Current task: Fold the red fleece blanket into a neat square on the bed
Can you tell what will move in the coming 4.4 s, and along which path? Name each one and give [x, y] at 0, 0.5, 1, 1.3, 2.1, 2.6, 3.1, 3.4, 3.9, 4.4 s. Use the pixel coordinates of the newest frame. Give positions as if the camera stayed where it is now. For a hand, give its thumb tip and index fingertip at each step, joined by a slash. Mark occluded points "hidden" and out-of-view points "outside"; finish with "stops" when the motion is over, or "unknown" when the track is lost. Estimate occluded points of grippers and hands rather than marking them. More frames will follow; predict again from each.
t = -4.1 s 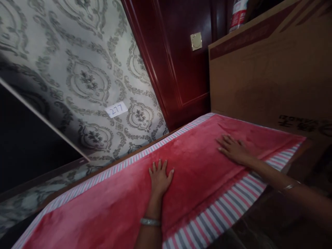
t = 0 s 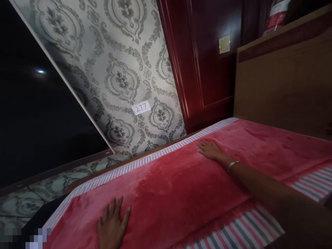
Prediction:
right hand: [198, 150]/[195, 144] [205, 168]/[199, 158] [262, 149]/[258, 142] [218, 154]/[212, 146] [237, 128]/[236, 124] [227, 130]/[224, 126] [232, 124]/[232, 121] [236, 125]/[236, 122] [287, 137]/[288, 133] [281, 154]/[276, 146]

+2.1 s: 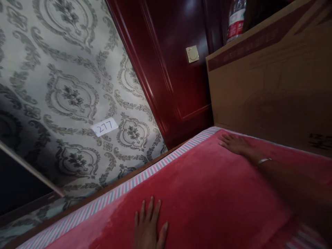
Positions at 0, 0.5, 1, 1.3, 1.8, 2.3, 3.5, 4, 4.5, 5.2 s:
left hand: [161, 222]/[159, 201] [160, 222]/[159, 201] [158, 225]/[158, 203] [161, 223]/[159, 202] [162, 217]/[159, 198] [164, 216]/[160, 198] outside outside outside outside
right hand: [220, 143]/[218, 137] [209, 147]/[207, 141] [214, 138]/[214, 134] [219, 140]/[218, 135] [273, 154]/[272, 147] [272, 181]/[263, 168] [270, 241]/[246, 218] [266, 248]/[247, 230] outside/[260, 242] outside

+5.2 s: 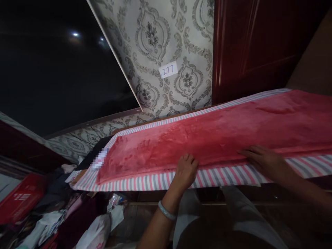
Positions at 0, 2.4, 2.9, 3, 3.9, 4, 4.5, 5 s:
left hand: [194, 164]/[197, 163] [119, 175]/[123, 169] [136, 170]/[131, 162] [137, 167]/[132, 160] unknown
right hand: [248, 155]/[237, 152] [191, 166]/[186, 164] [179, 171]/[171, 161] [180, 173]/[172, 161] [170, 147]/[165, 146] [171, 149]/[166, 148] [171, 148]/[170, 151] [172, 148]/[170, 147]

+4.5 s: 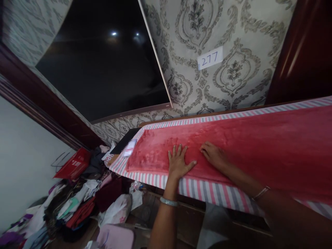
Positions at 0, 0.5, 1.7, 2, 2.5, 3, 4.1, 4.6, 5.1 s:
red fleece blanket: [246, 148] [246, 148] [246, 148] [246, 148] [246, 148] [246, 148] [246, 148] [246, 148] [255, 145]
left hand: [196, 162]/[186, 147] [196, 161]/[186, 147] [196, 162]/[186, 147] [195, 161]/[186, 146] [194, 160]/[186, 146] [192, 159]/[185, 145] [230, 175]/[227, 159] [240, 186]/[237, 171] [242, 178]/[239, 173]
right hand: [202, 150]/[201, 153] [204, 150]/[201, 149] [206, 161]/[201, 153] [206, 161]/[200, 153] [228, 164]/[220, 151] [294, 166]/[294, 149] [292, 177]/[279, 161] [289, 190]/[274, 172] [287, 175]/[275, 171]

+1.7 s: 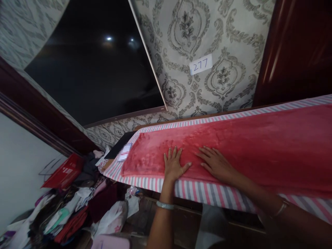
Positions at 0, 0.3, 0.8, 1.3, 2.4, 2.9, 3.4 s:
left hand: [191, 164]/[182, 149] [191, 163]/[182, 149] [189, 162]/[181, 148] [188, 161]/[181, 148] [224, 175]/[220, 160] [234, 185]/[230, 171] [235, 178]/[232, 172]
right hand: [201, 163]/[196, 155] [201, 162]/[195, 155] [222, 165]/[214, 152] [281, 164]/[280, 148] [280, 175]/[267, 159] [277, 187]/[264, 171] [275, 173]/[264, 169]

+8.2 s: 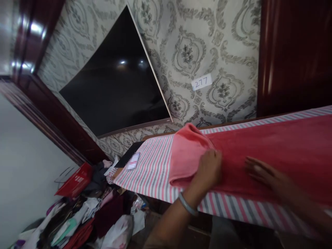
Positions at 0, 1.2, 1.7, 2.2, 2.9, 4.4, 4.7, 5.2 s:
red fleece blanket: [249, 156] [252, 154] [248, 156] [254, 161] [255, 163] [257, 159] stops
left hand: [215, 161]/[219, 158] [221, 186]/[225, 178] [225, 185]/[225, 179] [222, 184]/[228, 175] [229, 184]/[232, 172] [200, 172]/[193, 161] [196, 145]/[191, 138] [195, 146]/[190, 141]
right hand: [251, 168]/[244, 159] [211, 136]/[210, 132] [210, 131]/[212, 125] [211, 133]/[213, 127] [211, 132]/[211, 124] [207, 161]/[208, 148] [207, 163]/[208, 148] [208, 163]/[208, 150]

